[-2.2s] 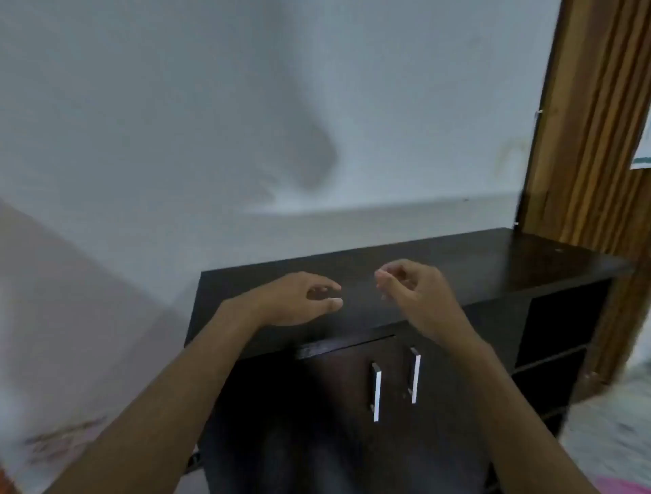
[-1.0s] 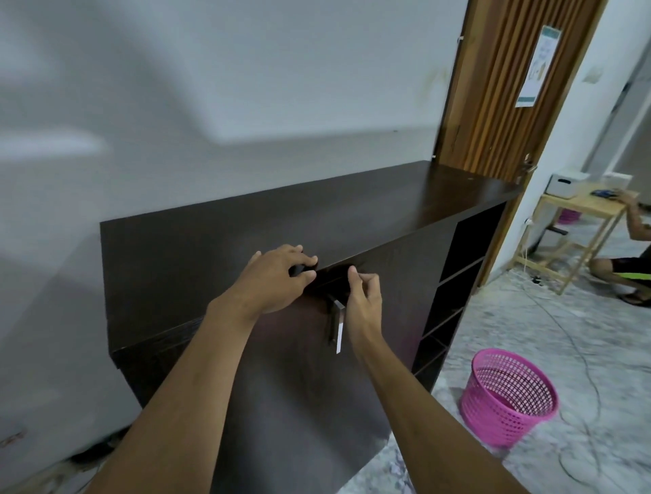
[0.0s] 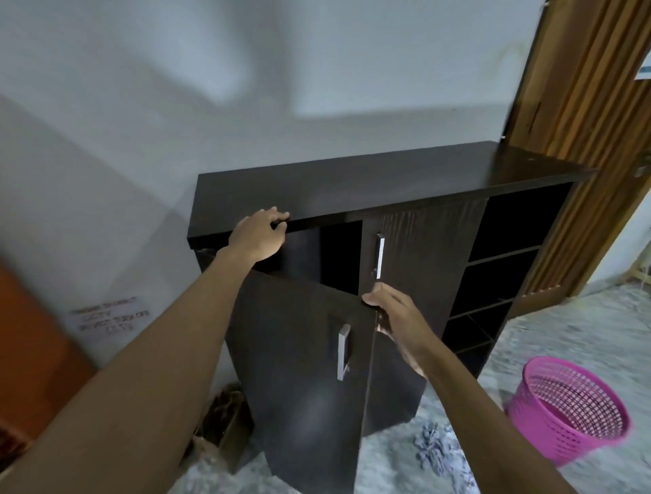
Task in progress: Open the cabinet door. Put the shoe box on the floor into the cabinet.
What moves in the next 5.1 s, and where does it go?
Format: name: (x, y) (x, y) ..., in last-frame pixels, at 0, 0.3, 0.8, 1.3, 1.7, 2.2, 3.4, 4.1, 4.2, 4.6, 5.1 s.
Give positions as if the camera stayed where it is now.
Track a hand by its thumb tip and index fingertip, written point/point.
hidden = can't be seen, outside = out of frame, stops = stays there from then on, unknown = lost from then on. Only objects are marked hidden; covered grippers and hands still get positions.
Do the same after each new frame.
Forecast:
dark cabinet door with silver handle: (305, 377) (278, 407) (216, 447) (241, 444) stops
dark cabinet door with silver handle: (422, 295) (422, 295) (422, 295) (422, 295) (422, 295) (409, 326) (497, 343) (463, 309) stops
left hand: (284, 223)/(288, 213) (262, 235)/(266, 219) (262, 241)/(266, 219) (331, 216)/(331, 205) (363, 209)/(357, 197) (364, 207)/(359, 196) (410, 221)/(401, 198) (480, 376)/(476, 365) (499, 423)/(496, 415) outside outside
right hand: (360, 296)/(379, 307) (283, 333)/(263, 323) (179, 369)/(193, 315) (382, 263)/(396, 250) (375, 237)/(378, 241) (403, 252)/(406, 267) (630, 274)/(634, 259) outside outside outside outside

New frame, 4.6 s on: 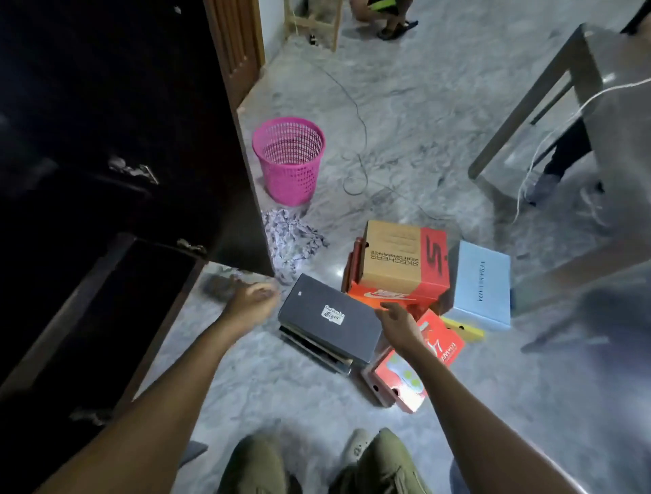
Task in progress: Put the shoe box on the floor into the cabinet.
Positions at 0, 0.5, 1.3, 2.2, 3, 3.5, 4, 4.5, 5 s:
black Onitsuka Tiger shoe box: (331, 318) (331, 322) (254, 316) (157, 335) (121, 341) (92, 346) (80, 345) (90, 357) (121, 379)
left hand: (279, 295)/(279, 294) (293, 297)/(289, 301) (206, 312)/(212, 318) (118, 366)/(125, 361) (121, 363)/(95, 371) (104, 367)/(82, 367) (107, 361)/(75, 362) (114, 351)/(96, 350) (180, 317)/(171, 309)
right hand: (377, 313)/(379, 306) (372, 319)/(385, 316) (291, 295)/(300, 289) (185, 296)/(185, 292) (145, 330)/(143, 300) (122, 331)/(120, 305) (113, 332)/(107, 308) (126, 322)/(125, 311) (195, 309)/(192, 299)

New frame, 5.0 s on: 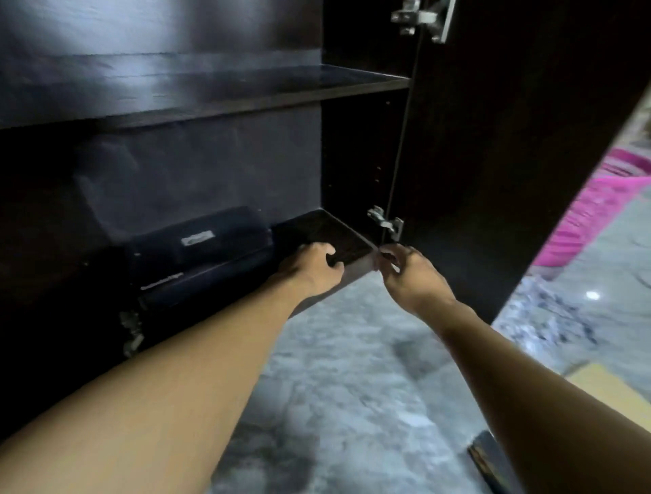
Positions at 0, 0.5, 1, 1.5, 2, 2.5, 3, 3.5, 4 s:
tan shoe box with diamond logo: (610, 392) (610, 392) outside (592, 415) (344, 239) (247, 235) (214, 234) (213, 224) (202, 216)
left hand: (343, 262)/(334, 251) (558, 368)/(529, 347) (555, 406)/(525, 400) (450, 329)/(433, 328) (238, 227)/(235, 235) (161, 238)/(166, 249) (163, 253)/(149, 265) (189, 272)/(156, 239) (171, 271)/(146, 229)
right hand: (378, 257)/(377, 245) (620, 430)/(622, 406) outside (645, 445)/outside (391, 269)/(428, 229) (291, 243)/(314, 223) (254, 231)/(281, 212) (238, 242)/(269, 215) (220, 241)/(234, 215)

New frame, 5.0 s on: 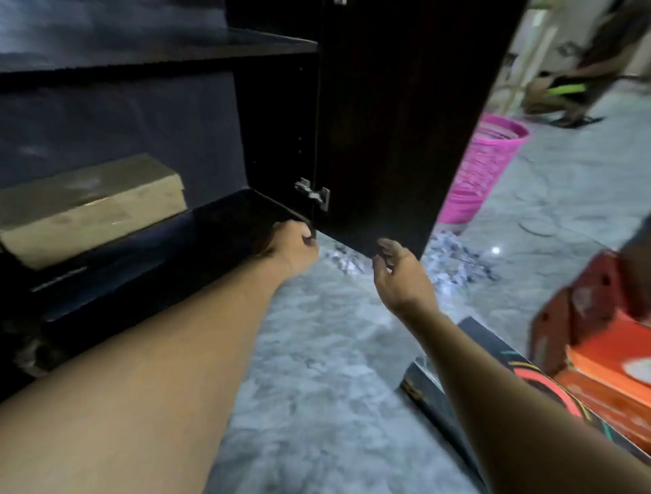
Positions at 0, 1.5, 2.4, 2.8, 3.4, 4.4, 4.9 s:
black Foamies shoe box with colorful patterns: (519, 387) (437, 346) (132, 153) (101, 169) (92, 156) stops
left hand: (312, 243)/(311, 246) (378, 321)/(356, 306) (10, 148)/outside (5, 170)/outside (85, 198)/(19, 150) (128, 187)/(90, 159) (303, 211)/(305, 216)
right hand: (374, 257)/(377, 241) (500, 389)/(515, 370) (224, 117)/(237, 137) (166, 141)/(185, 142) (133, 161)/(181, 139) (184, 166)/(194, 151) (355, 225)/(350, 217)

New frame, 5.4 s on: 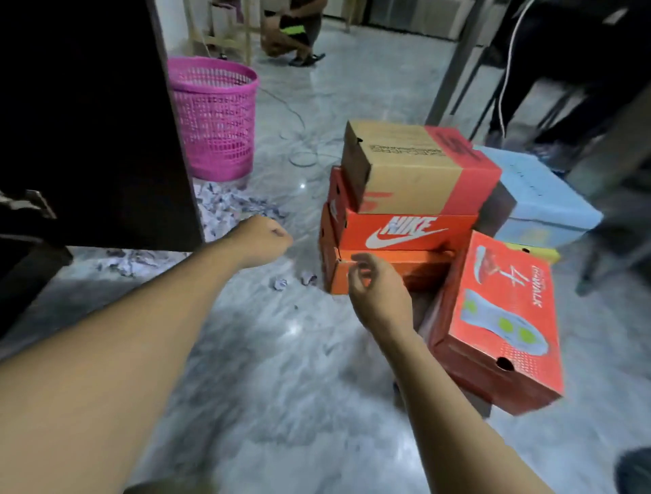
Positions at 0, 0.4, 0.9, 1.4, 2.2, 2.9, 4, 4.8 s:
red GoWalk 4 shoe box: (503, 311) (503, 311) (457, 325) (379, 320) outside outside outside outside
left hand: (289, 238)/(290, 249) (436, 277)/(433, 286) (452, 284)/(433, 292) (382, 311)/(362, 323) outside/(14, 275) outside outside (306, 246)/(300, 254)
right hand: (353, 267)/(349, 257) (488, 294)/(509, 283) (511, 315)/(501, 332) (430, 325)/(431, 314) (52, 232)/(59, 215) (26, 248)/(59, 205) (18, 233)/(19, 213) (355, 268)/(356, 260)

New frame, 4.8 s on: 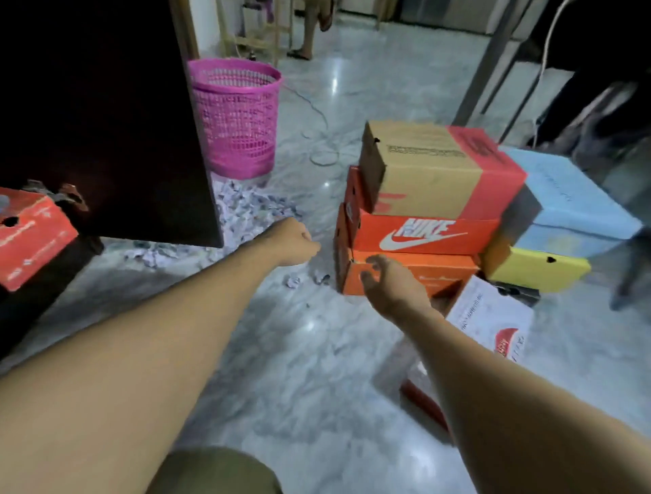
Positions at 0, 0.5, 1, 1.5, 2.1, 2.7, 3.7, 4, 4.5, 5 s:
white and red Skechers ArchFit shoe box: (483, 331) (474, 350) (450, 369) (417, 358) (225, 288) outside outside outside outside outside
left hand: (316, 246)/(310, 253) (446, 349)/(446, 348) (439, 352)/(422, 356) (406, 358)/(387, 361) (162, 262)/(185, 307) outside outside outside outside (138, 165)/(140, 166)
right hand: (364, 270)/(366, 261) (487, 379)/(508, 367) (493, 385)/(473, 392) (447, 358)/(431, 354) (257, 253)/(245, 280) outside/(77, 177) (4, 168)/(35, 163) outside (16, 180)/(22, 179) (197, 189)/(186, 192)

